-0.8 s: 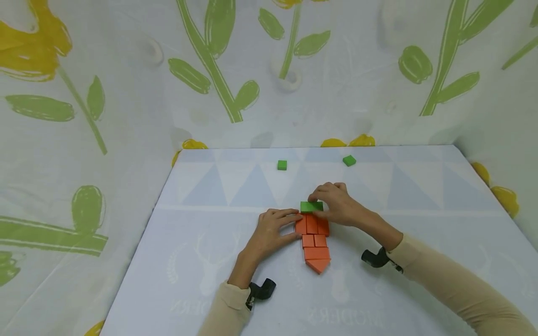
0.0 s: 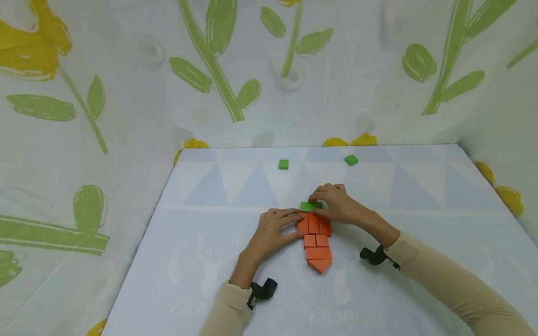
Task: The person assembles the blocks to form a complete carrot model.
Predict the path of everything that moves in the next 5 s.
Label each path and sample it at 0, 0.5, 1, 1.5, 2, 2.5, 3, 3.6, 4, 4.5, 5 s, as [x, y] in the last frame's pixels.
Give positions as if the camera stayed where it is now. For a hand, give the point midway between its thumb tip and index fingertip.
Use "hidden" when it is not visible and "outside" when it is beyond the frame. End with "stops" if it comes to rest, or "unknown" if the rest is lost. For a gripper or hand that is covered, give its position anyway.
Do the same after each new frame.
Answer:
small green square block: [283, 164] [283, 164] [283, 164] [284, 164] [288, 180] [296, 197] stops
small green square block: [351, 160] [351, 160] [351, 160] [351, 160] [351, 160] [351, 160] [351, 160] [351, 160] [351, 160] [351, 159] [340, 167]
right hand: [310, 208] [305, 195] [282, 161] [283, 165] [289, 181] [297, 198] [298, 198] [305, 186] [339, 160] [352, 160] [341, 169]

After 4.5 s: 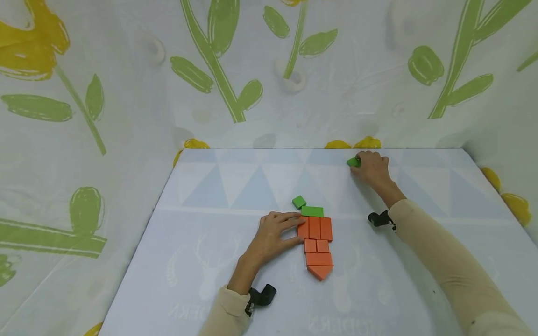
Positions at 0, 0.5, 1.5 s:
small green square block: [354, 162] [342, 171] [327, 205]
right hand: [355, 163] [343, 173] [327, 207]

